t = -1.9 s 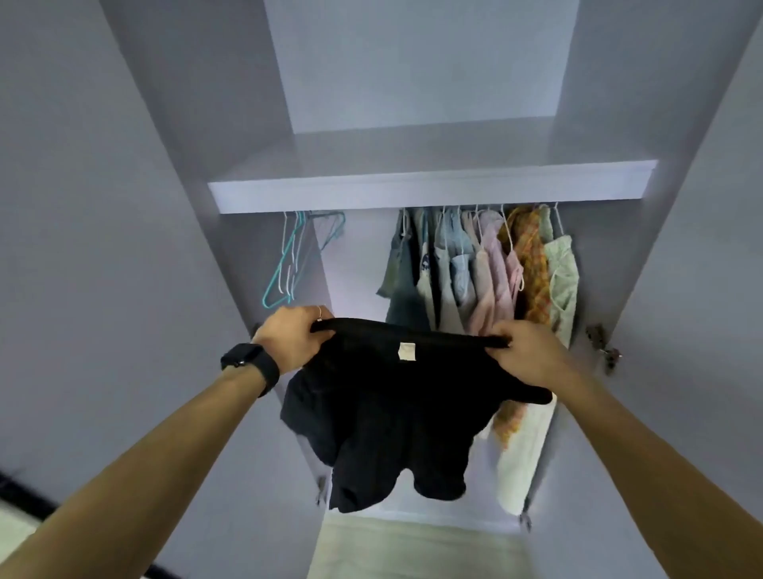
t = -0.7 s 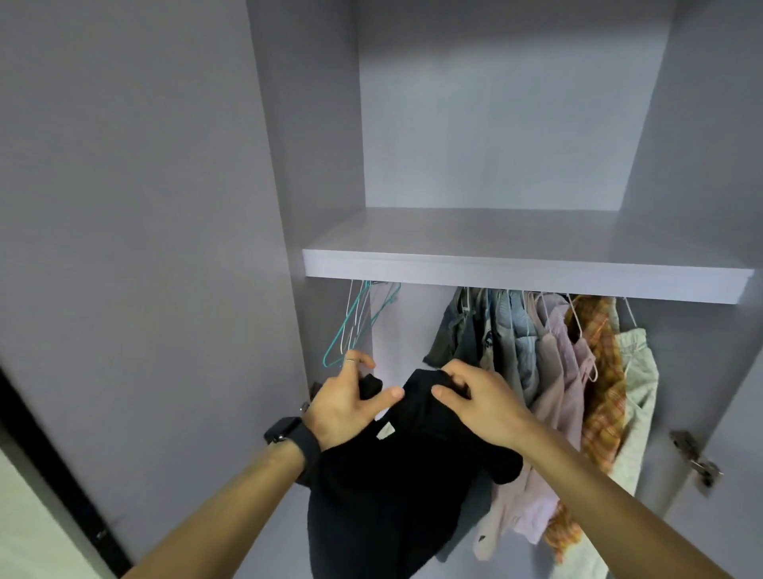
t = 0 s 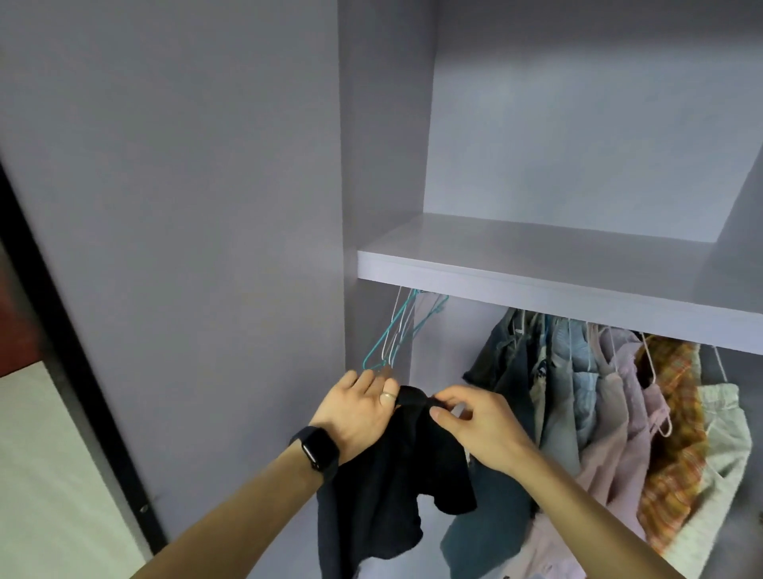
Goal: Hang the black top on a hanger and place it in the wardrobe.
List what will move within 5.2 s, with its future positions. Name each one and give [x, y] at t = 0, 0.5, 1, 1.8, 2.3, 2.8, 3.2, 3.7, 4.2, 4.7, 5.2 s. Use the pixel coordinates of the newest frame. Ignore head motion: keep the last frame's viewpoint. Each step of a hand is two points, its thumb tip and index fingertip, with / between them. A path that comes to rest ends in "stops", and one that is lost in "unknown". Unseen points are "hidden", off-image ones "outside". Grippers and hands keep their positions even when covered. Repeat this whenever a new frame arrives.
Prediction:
black top: [384, 484] [338, 441] [331, 443] [324, 447] [326, 450] [327, 449] [326, 450] [327, 449] [329, 453] [425, 542] outside
pale blue wire hanger: hidden hidden hidden [392, 359] [392, 359] [392, 359] [392, 359] [385, 360] [397, 363] [480, 428] outside
left hand: [379, 402]/[379, 392] [322, 369]/[313, 356] [328, 369]/[336, 335] [327, 365]/[335, 339] [327, 366]/[335, 340] [329, 367]/[336, 341] [328, 367]/[334, 341] [330, 364]/[335, 338] [326, 381]/[334, 356] [454, 438]/[452, 472] outside
right hand: [433, 408]/[431, 401] [410, 364]/[418, 353] [391, 353]/[397, 354] [372, 356]/[370, 357] [376, 352]/[372, 356] [402, 346]/[394, 350] [382, 354]/[382, 344] [398, 343]/[400, 350] [433, 351]/[429, 371] [564, 472]/[602, 534] [713, 546]/[675, 559]

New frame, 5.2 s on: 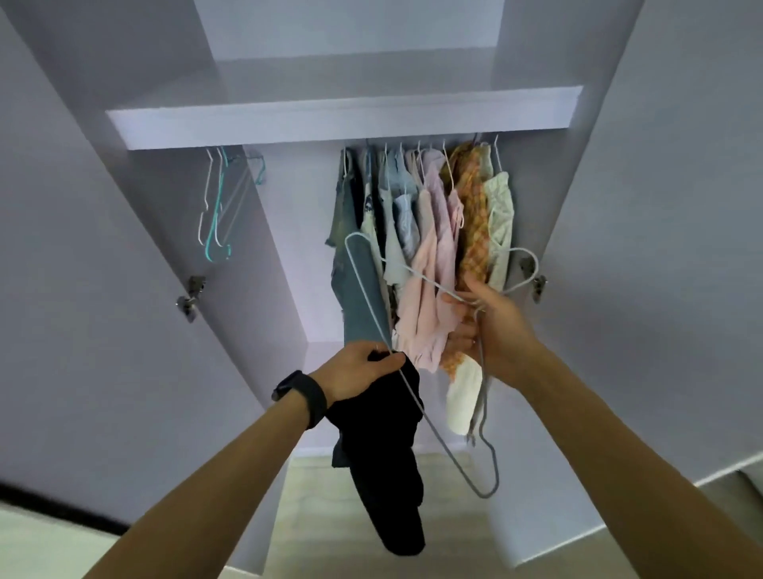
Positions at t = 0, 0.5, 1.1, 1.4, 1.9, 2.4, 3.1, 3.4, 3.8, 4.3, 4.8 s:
black top: [381, 442] [386, 375] [361, 359] [326, 364] [303, 361] [343, 374] [323, 338] [322, 327] [324, 316] [327, 310] [334, 328]
pale blue wire hanger: [435, 346] [446, 327] [440, 319] [403, 314] [387, 322] [390, 307] [363, 228] [342, 186] [279, 191] [313, 220] [313, 218]
left hand: [404, 351]/[398, 368] [396, 323]/[393, 310] [278, 301]/[284, 309] [304, 275]/[308, 278] [347, 282]/[349, 284] [349, 284]/[351, 286] [350, 228]/[349, 231] [332, 192]/[333, 194] [280, 203]/[282, 207] [287, 222]/[288, 222] [303, 229]/[305, 230]
right hand: [458, 279]/[439, 299] [406, 320]/[405, 310] [432, 290]/[432, 301] [432, 291]/[422, 306] [392, 300]/[391, 320] [410, 292]/[414, 307] [387, 299]/[406, 321] [403, 302]/[406, 303] [444, 269]/[446, 260] [450, 262]/[454, 260] [390, 252]/[389, 251]

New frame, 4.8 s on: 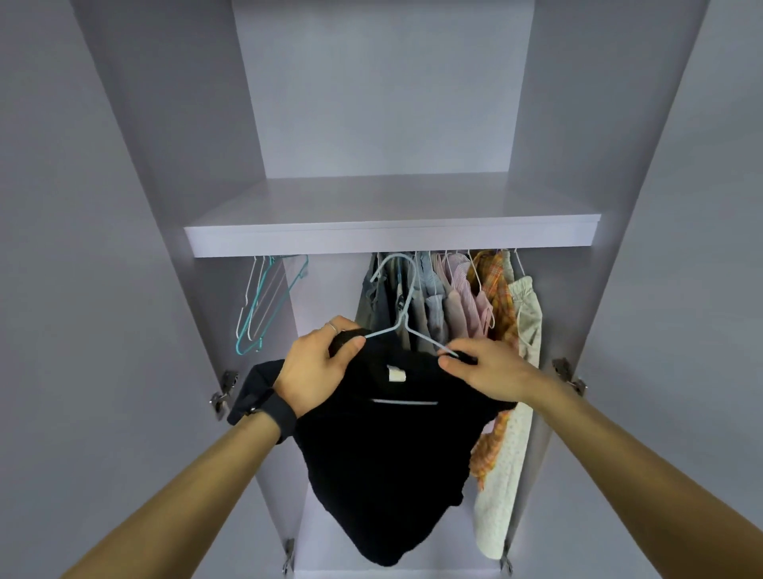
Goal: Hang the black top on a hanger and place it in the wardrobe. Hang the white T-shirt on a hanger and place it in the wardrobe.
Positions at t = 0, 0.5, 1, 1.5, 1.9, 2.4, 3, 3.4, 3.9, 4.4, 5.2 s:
black top: [384, 442] [395, 463] [365, 461] [373, 465] [376, 453] [377, 430] [357, 381] [341, 364] [331, 342] [331, 323] hidden
pale blue wire hanger: [403, 352] [383, 369] [372, 379] [376, 379] [376, 374] [354, 351] [340, 312] [338, 296] [335, 268] [323, 271] hidden
left hand: [358, 339]/[359, 340] [364, 357]/[370, 354] [371, 360]/[373, 355] [377, 354]/[374, 365] [379, 343]/[380, 344] [312, 325]/[313, 281] [315, 260]/[310, 226] [312, 255]/[308, 227] [307, 256]/[308, 229] [309, 272]/[307, 228] outside
right hand: [438, 362]/[435, 360] [429, 355]/[421, 346] [434, 394]/[410, 380] [430, 390]/[429, 349] [421, 381]/[412, 376] [393, 360]/[399, 371] [357, 314]/[362, 318] [345, 303]/[353, 306] [336, 277]/[342, 281] [356, 321]/[368, 307] outside

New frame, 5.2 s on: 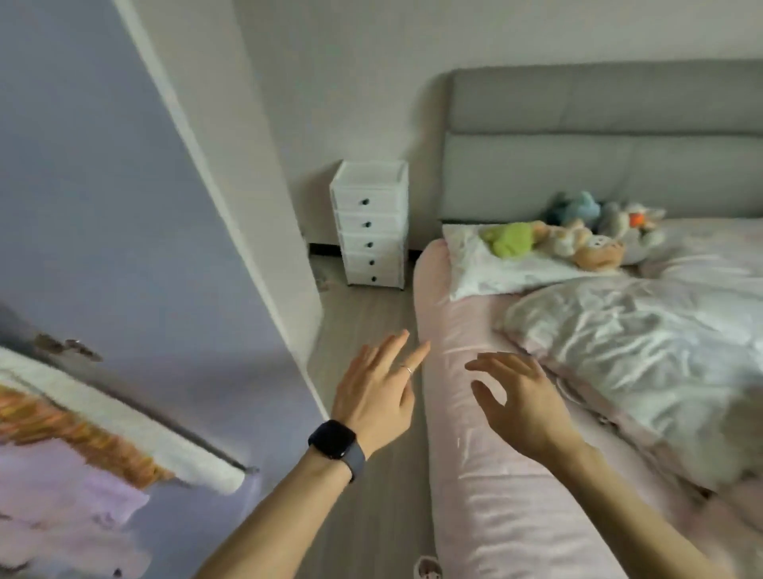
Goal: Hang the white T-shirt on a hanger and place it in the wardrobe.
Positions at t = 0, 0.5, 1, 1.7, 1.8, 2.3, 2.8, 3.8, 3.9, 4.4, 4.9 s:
white printed T-shirt: hidden outside outside outside outside outside outside [590, 531] [599, 529] [524, 510] [413, 497]
left hand: [405, 387]/[424, 346] [592, 414]/[636, 392] outside outside outside outside outside [527, 534]/[520, 445] [534, 482]/[533, 471] [524, 363]/[515, 380] [344, 384]/[352, 401]
right hand: [475, 392]/[467, 371] [701, 549]/[712, 530] outside outside outside outside outside [715, 573]/[728, 572] [741, 569]/outside [564, 470]/[591, 444] [438, 475]/[443, 488]

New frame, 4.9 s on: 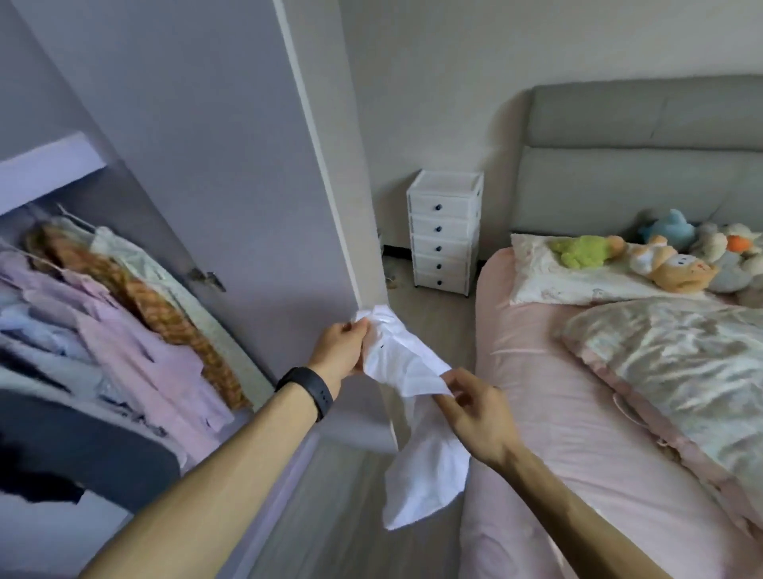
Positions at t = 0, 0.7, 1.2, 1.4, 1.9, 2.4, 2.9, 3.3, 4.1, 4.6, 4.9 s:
white printed T-shirt: [417, 418] [307, 455] [241, 437] [227, 421] [185, 439] [130, 500] [33, 567] outside outside outside outside
left hand: [369, 319]/[375, 335] [249, 347]/[263, 352] [203, 396]/[207, 394] [175, 396]/[186, 395] [18, 492]/[41, 477] outside outside outside outside outside outside
right hand: [434, 391]/[437, 400] [302, 347]/[309, 353] [237, 348]/[240, 358] [231, 346]/[243, 350] [182, 339]/[183, 335] [95, 365]/[134, 375] outside outside outside outside outside

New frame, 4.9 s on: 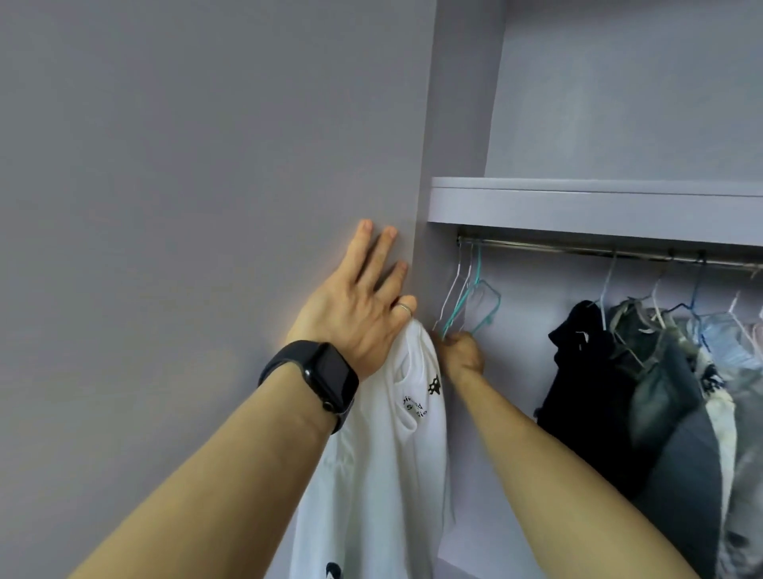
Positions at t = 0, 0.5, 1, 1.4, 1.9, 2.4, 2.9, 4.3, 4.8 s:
white printed T-shirt: [379, 466] [380, 470] [377, 467] [377, 467] outside hidden hidden hidden hidden
teal plastic hanger: [471, 304] [468, 299] [472, 305] [541, 302] [667, 468] outside hidden hidden hidden
left hand: [404, 311]/[414, 281] [403, 312]/[414, 281] [402, 316]/[415, 279] [398, 317]/[417, 279] [451, 366]/[437, 379] outside outside outside outside
right hand: [427, 331]/[434, 347] [451, 330]/[462, 334] [464, 338]/[479, 331] [544, 324]/[556, 320] outside unknown

